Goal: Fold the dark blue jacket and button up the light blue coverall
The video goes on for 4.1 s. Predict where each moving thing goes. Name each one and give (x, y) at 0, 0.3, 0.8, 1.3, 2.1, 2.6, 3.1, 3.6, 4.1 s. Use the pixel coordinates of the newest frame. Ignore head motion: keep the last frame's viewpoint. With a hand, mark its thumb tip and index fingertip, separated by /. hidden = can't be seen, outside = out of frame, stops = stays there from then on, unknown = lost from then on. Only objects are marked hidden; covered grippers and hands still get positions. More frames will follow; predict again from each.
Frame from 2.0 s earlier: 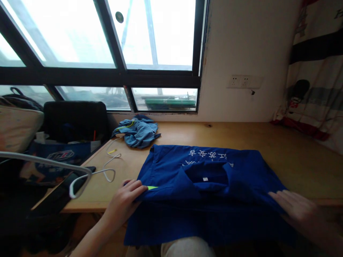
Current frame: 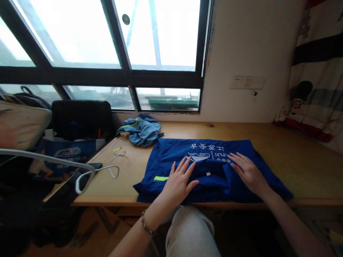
dark blue jacket: (210, 168) (208, 168) (208, 168) (208, 168) (209, 169) (214, 168) (234, 160) (240, 164) (240, 162)
left hand: (196, 183)/(196, 164) (188, 183)/(187, 168) (188, 183)/(187, 167) (188, 182)/(187, 167) (184, 181)/(181, 168) (181, 181)/(178, 168) (193, 151)/(193, 143) (227, 179)/(234, 166) (231, 193)/(240, 188)
right hand: (234, 168)/(229, 158) (243, 168)/(241, 161) (207, 176)/(202, 163) (207, 175)/(209, 163) (239, 170)/(238, 161) (252, 174)/(254, 164) (265, 197)/(263, 181) (252, 196)/(256, 190) (252, 176)/(250, 166)

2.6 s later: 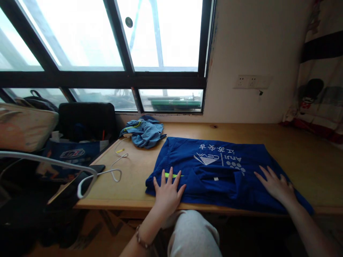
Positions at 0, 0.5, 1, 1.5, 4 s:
dark blue jacket: (219, 171) (240, 163) (246, 167) (246, 165) (276, 157)
left hand: (184, 185)/(181, 171) (196, 153)/(196, 145) (233, 183)/(240, 169) (238, 199)/(248, 194) (234, 193)/(239, 184)
right hand: (259, 178)/(261, 168) (274, 203)/(272, 186) (261, 203)/(265, 196) (259, 180)/(257, 170) (244, 149)/(244, 143)

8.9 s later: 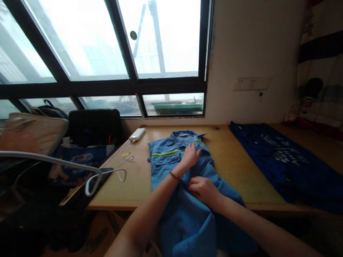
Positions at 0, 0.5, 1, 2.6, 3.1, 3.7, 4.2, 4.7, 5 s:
light blue coverall with yellow stripe: (188, 182) (188, 177) (191, 180) (196, 177) stops
left hand: (200, 151)/(195, 147) (188, 146)/(188, 144) (177, 145)/(176, 143) (189, 149)/(190, 145) (188, 149)/(190, 146) (192, 146)/(194, 145) (194, 147)/(194, 143) (186, 146)/(186, 145) (193, 146)/(193, 146)
right hand: (190, 189)/(189, 193) (197, 147)/(199, 151) (234, 135)/(231, 135) unknown

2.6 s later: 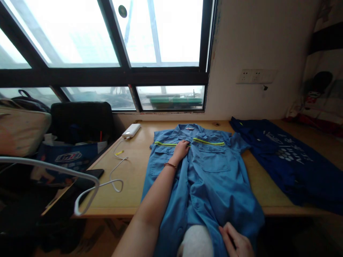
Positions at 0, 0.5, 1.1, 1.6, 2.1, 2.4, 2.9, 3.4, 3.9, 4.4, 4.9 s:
left hand: (189, 147)/(191, 144) (189, 147)/(191, 144) (193, 145)/(196, 143) (195, 146)/(195, 141) (186, 144)/(186, 143) (194, 145)/(195, 144) (206, 152)/(208, 152) (200, 146)/(202, 146) (189, 146)/(192, 144) (194, 146)/(194, 145) (196, 145)/(195, 144)

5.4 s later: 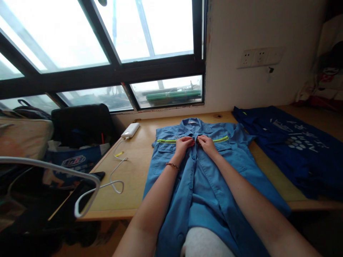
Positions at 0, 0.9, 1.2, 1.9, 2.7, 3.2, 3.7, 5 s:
left hand: (194, 139)/(193, 139) (192, 140)/(191, 139) (193, 139)/(191, 139) (191, 139)/(189, 137) (192, 138)/(188, 135) (193, 133)/(190, 129) (195, 148)/(195, 146) (193, 148)/(192, 147)
right hand: (198, 138)/(195, 139) (196, 142)/(191, 141) (197, 142)/(192, 139) (197, 141)/(193, 137) (197, 140)/(196, 139) (201, 152)/(200, 151) (205, 144)/(201, 143) (202, 146)/(199, 146)

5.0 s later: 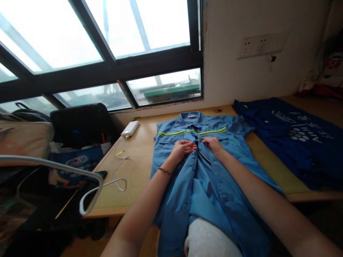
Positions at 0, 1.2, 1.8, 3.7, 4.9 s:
light blue coverall with yellow stripe: (203, 168) (202, 168) (202, 168) (199, 159) (199, 161)
left hand: (193, 144)/(192, 144) (195, 143)/(190, 142) (195, 145)/(189, 140) (195, 138)/(192, 129) (197, 146)/(194, 146)
right hand: (201, 142)/(198, 142) (195, 147)/(195, 142) (195, 146)/(194, 139) (202, 146)/(203, 147) (199, 141)/(197, 143)

